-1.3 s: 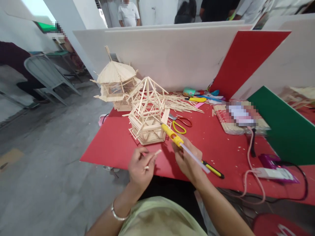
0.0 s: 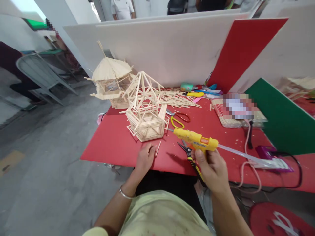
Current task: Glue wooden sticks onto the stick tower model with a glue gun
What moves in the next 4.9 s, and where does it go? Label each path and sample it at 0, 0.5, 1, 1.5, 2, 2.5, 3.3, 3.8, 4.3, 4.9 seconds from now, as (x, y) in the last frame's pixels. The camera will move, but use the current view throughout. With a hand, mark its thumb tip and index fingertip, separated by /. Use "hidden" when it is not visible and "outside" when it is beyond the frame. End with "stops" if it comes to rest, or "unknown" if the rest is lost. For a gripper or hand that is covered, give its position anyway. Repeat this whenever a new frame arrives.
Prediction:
yellow hot glue gun: (197, 141) (171, 143) (171, 142) (170, 137) (171, 136) (181, 137) (159, 127) (152, 132) (149, 135) (150, 133)
short wooden stick: (170, 140) (153, 143) (151, 147) (142, 147) (162, 156) (158, 145) (128, 122) (127, 123) (130, 125) (129, 125)
thin wooden stick: (158, 149) (158, 147) (162, 150) (162, 145) (165, 150) (161, 149) (153, 148) stops
left hand: (155, 147)/(156, 151) (154, 143)/(153, 147) (153, 147)/(154, 151) (141, 149)/(144, 146) (161, 155)/(163, 155) (160, 150)/(161, 150) (129, 124)/(130, 120) (129, 125)/(129, 122) (131, 126)/(131, 123) (131, 128)/(130, 124)
right hand: (195, 152)/(194, 153) (167, 150)/(170, 149) (167, 150)/(167, 153) (168, 145)/(170, 145) (166, 144)/(168, 146) (171, 146)/(179, 148) (158, 132)/(164, 131) (154, 138)/(155, 130) (155, 141)/(153, 133) (153, 141)/(153, 133)

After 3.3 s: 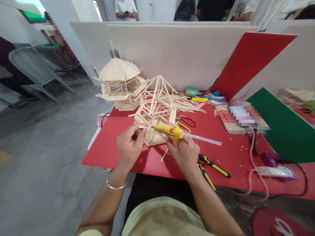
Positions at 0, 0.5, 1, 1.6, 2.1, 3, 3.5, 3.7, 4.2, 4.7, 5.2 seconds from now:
yellow hot glue gun: (171, 132) (166, 138) (163, 141) (164, 140) (169, 132) (172, 128) (172, 127) (172, 127) (172, 127) (173, 127) (188, 122)
short wooden stick: (143, 127) (142, 128) (144, 130) (143, 131) (143, 131) (145, 129) (145, 129) (145, 129) (146, 130) (153, 127) hidden
left hand: (145, 129)/(145, 126) (144, 130)/(144, 127) (146, 132)/(145, 128) (145, 133)/(145, 129) (145, 133)/(145, 129) (147, 131)/(146, 128) (147, 131)/(147, 127) (147, 132)/(147, 128) (148, 132)/(147, 128) (153, 130)/(155, 126) (157, 126)/(163, 124)
right hand: (171, 138)/(176, 136) (169, 145)/(168, 137) (170, 148)/(167, 139) (168, 148)/(167, 139) (171, 141)/(174, 138) (174, 135)/(178, 131) (171, 135)/(178, 131) (171, 135)/(178, 131) (172, 135)/(178, 131) (175, 135)/(179, 131) (190, 130)/(196, 124)

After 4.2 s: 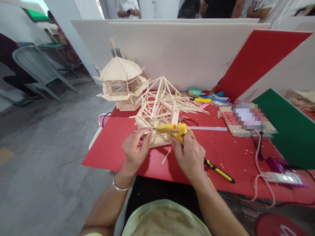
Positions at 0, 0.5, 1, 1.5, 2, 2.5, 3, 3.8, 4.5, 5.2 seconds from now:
yellow hot glue gun: (174, 130) (175, 130) (192, 125) (185, 125) (185, 126) (188, 126) (189, 127) (188, 129) (194, 129) (214, 137)
short wooden stick: (147, 132) (155, 130) hidden hidden hidden hidden hidden hidden hidden hidden
left hand: (149, 134)/(149, 130) (155, 133)/(156, 128) (159, 129)/(165, 126) (160, 130)/(161, 130) (158, 131)/(160, 132) (157, 131)/(160, 131) (156, 131)/(160, 132) (157, 132)/(160, 131) (156, 132)/(159, 134) (159, 130)/(159, 134)
right hand: (174, 138)/(181, 133) (177, 138)/(182, 133) (193, 134)/(200, 127) (191, 132)/(197, 125) (189, 133)/(197, 125) (189, 134)/(200, 129) (190, 135)/(201, 129) (191, 137)/(200, 132) (196, 138)/(201, 134) (210, 146)/(217, 145)

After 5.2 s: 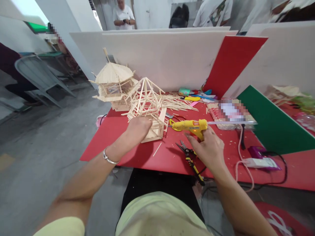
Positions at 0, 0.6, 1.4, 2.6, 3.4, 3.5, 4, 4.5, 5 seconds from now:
yellow hot glue gun: (192, 127) (200, 132) (212, 140) (207, 143) (207, 144) (207, 143) (201, 145) (197, 142) (195, 141)
left hand: (146, 123)/(147, 127) (151, 121)/(151, 125) (152, 123)/(152, 125) (151, 124)/(151, 126) (166, 133)/(163, 137) (163, 131)/(162, 135) (156, 119)/(154, 127) (152, 127)/(147, 133) (151, 126)/(146, 134)
right hand: (188, 134)/(196, 133) (194, 139)/(202, 139) (206, 146)/(210, 145) (202, 150)/(205, 147) (201, 150)/(204, 147) (200, 149)/(205, 148) (193, 151)/(200, 154) (191, 149)/(198, 153) (188, 147)/(194, 150)

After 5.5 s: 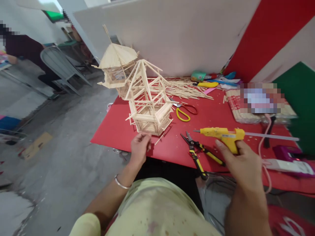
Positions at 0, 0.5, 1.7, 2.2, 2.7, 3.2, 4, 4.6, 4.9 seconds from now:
yellow hot glue gun: (225, 135) (231, 128) (211, 127) stops
black and yellow snips: (195, 148) (195, 148) (196, 153) (189, 147) (189, 148) (191, 155) (195, 173) outside (231, 222)
thin wooden stick: (159, 140) (163, 136) (164, 138) (171, 140) (169, 142) (174, 146) (175, 160) (231, 212) (216, 188)
left hand: (152, 133)/(152, 136) (157, 141)/(159, 140) (167, 138)/(167, 136) (174, 140)/(176, 139) (173, 142)/(176, 143) (176, 145)/(180, 147) (178, 159)/(183, 162) (223, 208)/(230, 218) (211, 185)/(214, 188)
right hand: (217, 142)/(229, 152) (226, 136)/(234, 145) (210, 168)/(203, 144) (199, 161)/(192, 142) (196, 163)/(189, 145) (197, 173)/(191, 153) (199, 191)/(195, 173) outside outside/(229, 219)

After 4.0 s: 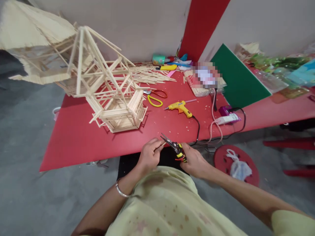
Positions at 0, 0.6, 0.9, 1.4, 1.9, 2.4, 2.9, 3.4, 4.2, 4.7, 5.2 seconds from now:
yellow hot glue gun: (180, 107) (180, 107) (180, 107) (180, 107) (180, 107) (180, 104) (177, 109) (179, 108) (186, 105) stops
black and yellow snips: (178, 149) (218, 177) (208, 171) (168, 123) (165, 122) (165, 122) (165, 122) (165, 122) (176, 122) (175, 135) (179, 144)
thin wooden stick: (160, 146) (207, 165) (197, 154) (151, 130) (143, 131) (88, 109) hidden hidden (150, 130) (156, 132) (161, 138)
left hand: (163, 145)/(168, 146) (202, 166)/(207, 170) (193, 154)/(195, 155) (153, 132)/(149, 129) (143, 130)/(141, 130) (96, 119)/(102, 109) (107, 111)/(117, 108) (110, 114)/(117, 108) (153, 128)/(152, 127) (160, 132)/(162, 133) (164, 137)/(168, 138)
right hand: (185, 163)/(178, 150) (215, 196)/(212, 185) (210, 186)/(206, 170) (169, 127)/(174, 115) (175, 119)/(172, 116) (182, 110)/(183, 108) (179, 117)/(180, 114) (180, 115)/(181, 113) (180, 133)/(176, 127) (183, 148)/(174, 132) (185, 157)/(178, 144)

